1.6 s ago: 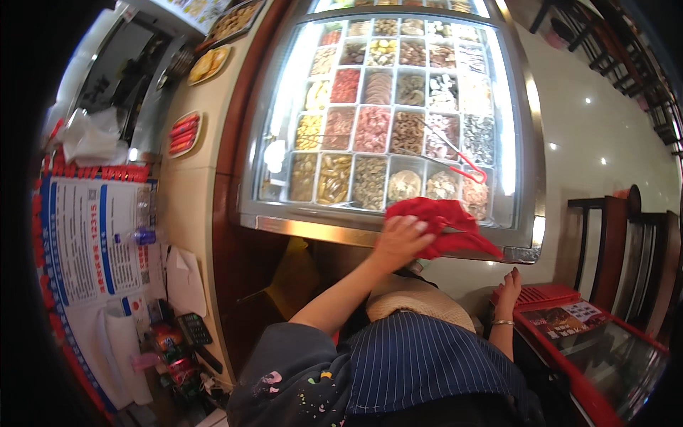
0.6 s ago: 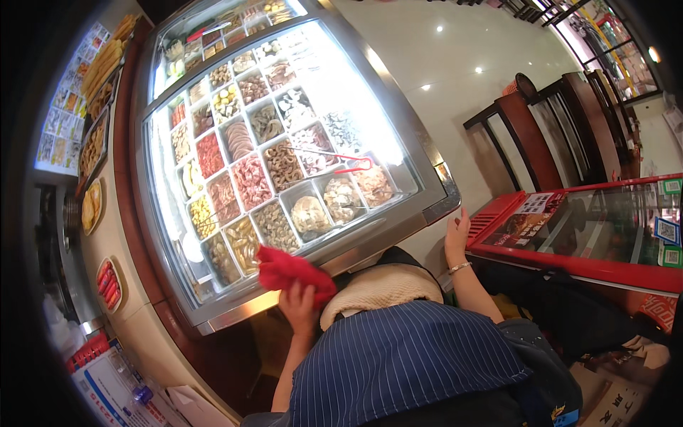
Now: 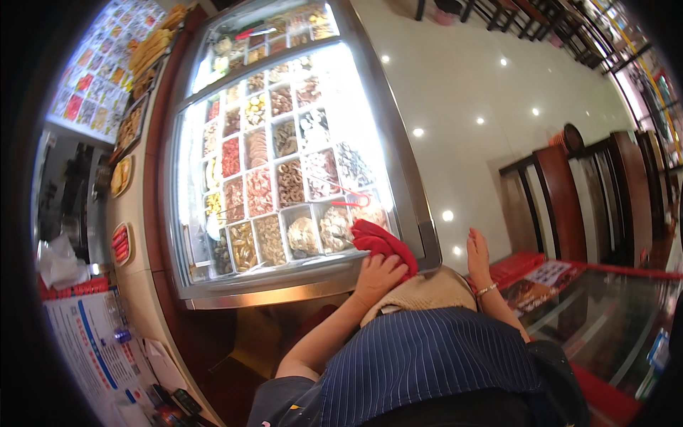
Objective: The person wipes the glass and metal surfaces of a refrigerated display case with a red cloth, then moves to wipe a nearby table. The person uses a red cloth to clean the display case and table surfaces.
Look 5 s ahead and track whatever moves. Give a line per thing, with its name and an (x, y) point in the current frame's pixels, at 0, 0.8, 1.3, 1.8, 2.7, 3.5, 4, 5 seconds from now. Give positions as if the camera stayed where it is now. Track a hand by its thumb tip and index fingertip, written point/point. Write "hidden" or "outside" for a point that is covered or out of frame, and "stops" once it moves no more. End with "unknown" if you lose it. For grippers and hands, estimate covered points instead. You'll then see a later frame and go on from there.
red cloth: (384, 246) (397, 234) (386, 149) (358, 53) (348, 25) outside (325, 17) (219, 87)
left hand: (400, 277)/(403, 268) (426, 251)/(418, 238) (412, 156)/(402, 143) (377, 58)/(368, 45) (365, 27)/(352, 19) outside (334, 21)/(326, 21) (205, 93)/(196, 98)
right hand: (469, 241)/(471, 229) (452, 206)/(449, 199) (503, 176)/(502, 172) (504, 149)/(503, 148) (417, 18)/(415, 20) outside outside outside

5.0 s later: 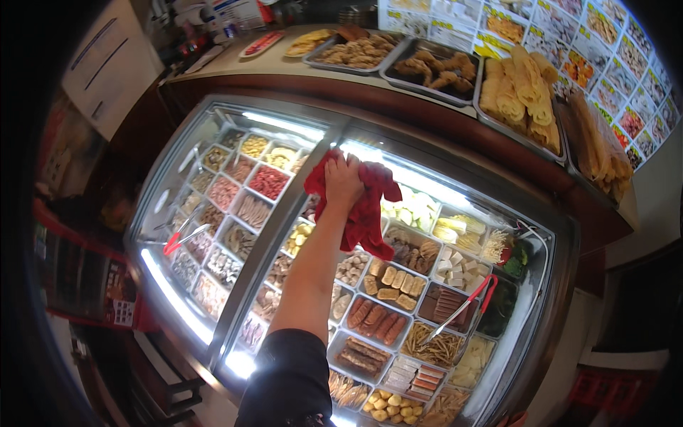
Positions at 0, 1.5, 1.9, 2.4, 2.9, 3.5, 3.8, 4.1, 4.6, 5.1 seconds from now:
red cloth: (357, 201) (536, 211) (556, 245) (529, 357) outside outside (419, 417) (432, 407) (504, 337) (466, 405)
left hand: (355, 176)/(355, 159) (558, 215)/(559, 201) (562, 279)/(572, 263) (509, 406)/(526, 392) outside (270, 426)/(280, 424) (378, 408)/(373, 382) (440, 413)/(447, 390) (502, 356)/(523, 332) (465, 410)/(484, 399)
right hand: (506, 417)/(527, 411) (494, 425)/(514, 420) (493, 423)/(516, 416) (515, 423)/(523, 413) (520, 419)/(522, 406) (514, 411)/(514, 403) (512, 413)/(515, 405) (505, 418)/(511, 410) (499, 424)/(509, 415) (500, 423)/(511, 414)

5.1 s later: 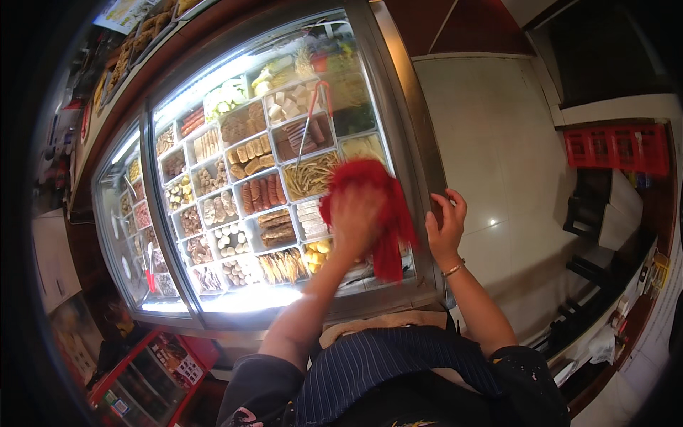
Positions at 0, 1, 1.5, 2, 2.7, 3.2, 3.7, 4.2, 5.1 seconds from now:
red cloth: (368, 213) (368, 207) (359, 182) (351, 109) (186, 213) (273, 262) (203, 139) (214, 296) (440, 284)
left hand: (377, 220)/(382, 197) (380, 231)/(387, 205) (373, 193)/(371, 164) (372, 121)/(361, 95) (192, 213)/(177, 212) (302, 276)/(280, 256) (211, 144)/(193, 134) (232, 303)/(211, 301) (450, 294)/(445, 283)
right hand: (427, 215)/(434, 198) (423, 213)/(430, 197) (427, 218)/(433, 201) (431, 213)/(436, 199) (447, 205)/(451, 192) (446, 206)/(450, 193) (452, 206)/(457, 193) (447, 199)/(452, 186) (446, 223)/(438, 206)

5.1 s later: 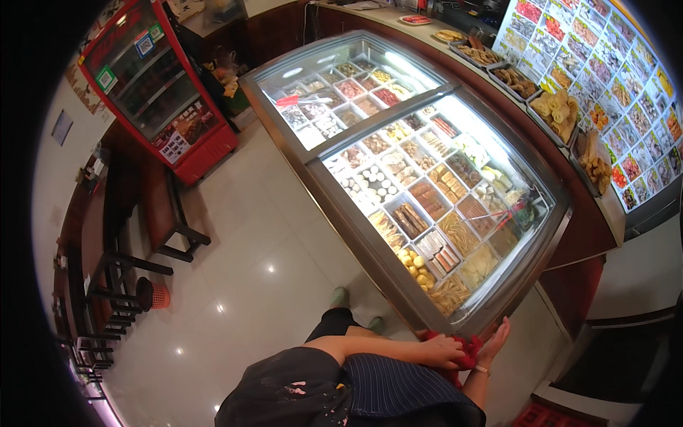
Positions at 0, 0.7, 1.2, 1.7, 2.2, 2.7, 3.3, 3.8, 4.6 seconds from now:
red cloth: (457, 352) (333, 251) (264, 234) (243, 130) (245, 90) (240, 101) (305, 125) (266, 91) (276, 111)
left hand: (453, 365)/(458, 355) (325, 247)/(326, 244) (258, 223)/(263, 225) (223, 123)/(223, 130) (240, 108)/(248, 102) (248, 85)/(258, 92) (248, 102)/(254, 103) (239, 93)/(241, 94) (262, 73)/(259, 77)
right hand: (501, 325)/(502, 316) (347, 278)/(352, 267) (264, 222)/(267, 219) (264, 117)/(268, 114) (242, 66)/(239, 65) (241, 101)/(244, 102) (328, 115)/(349, 120) (254, 90)/(261, 81) (269, 116)/(273, 107)

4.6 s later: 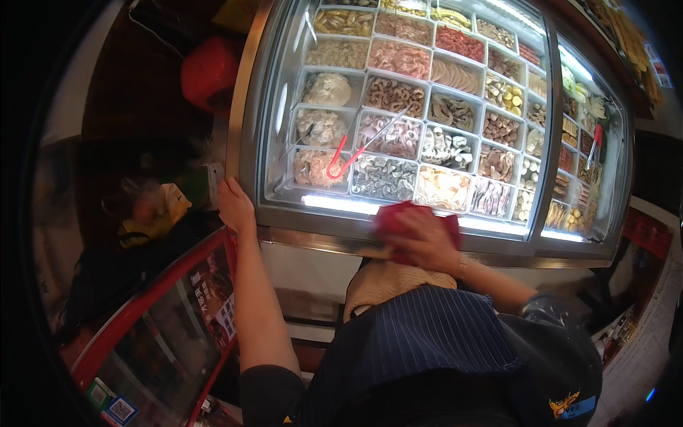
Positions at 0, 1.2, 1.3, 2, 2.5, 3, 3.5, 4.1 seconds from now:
red cloth: (414, 232) (283, 124) (290, 130) outside outside outside (285, 2) (248, 191)
left hand: (232, 177)/(228, 182) (224, 192)/(221, 192) (224, 190)/(220, 190) (224, 196)/(217, 200) (227, 198)/(219, 200) (231, 196)/(228, 199) (236, 188)/(234, 192) (205, 207)/(203, 195)
right hand: (410, 246)/(400, 231) (281, 120)/(276, 99) (278, 137)/(272, 125) outside outside outside (266, 4)/(263, 3) (241, 219)/(233, 209)

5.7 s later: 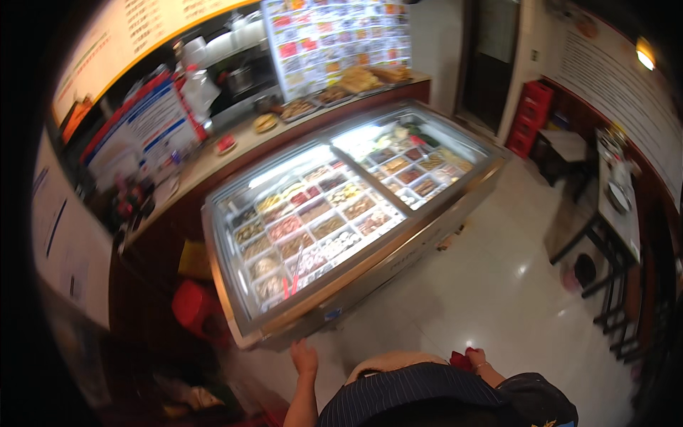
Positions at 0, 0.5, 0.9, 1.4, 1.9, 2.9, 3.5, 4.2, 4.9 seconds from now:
red cloth: (462, 361) (463, 376) (463, 354) (462, 327) (466, 347) (473, 387) (463, 377) (469, 231) (462, 232)
left hand: (313, 348)/(304, 340) (310, 323)/(296, 306) (317, 320)/(302, 303) (314, 318)/(302, 302) (272, 295)/(262, 289) (253, 283)/(238, 278) (308, 304)/(296, 292) (314, 302)/(301, 292) (314, 302)/(301, 289)
right hand: (465, 351)/(468, 349) (465, 371)/(476, 368) (473, 360)/(480, 355) (460, 338)/(466, 328) (458, 348)/(466, 338) (463, 389)/(476, 383) (463, 374)/(476, 370) (472, 223)/(483, 206) (464, 218)/(478, 201)

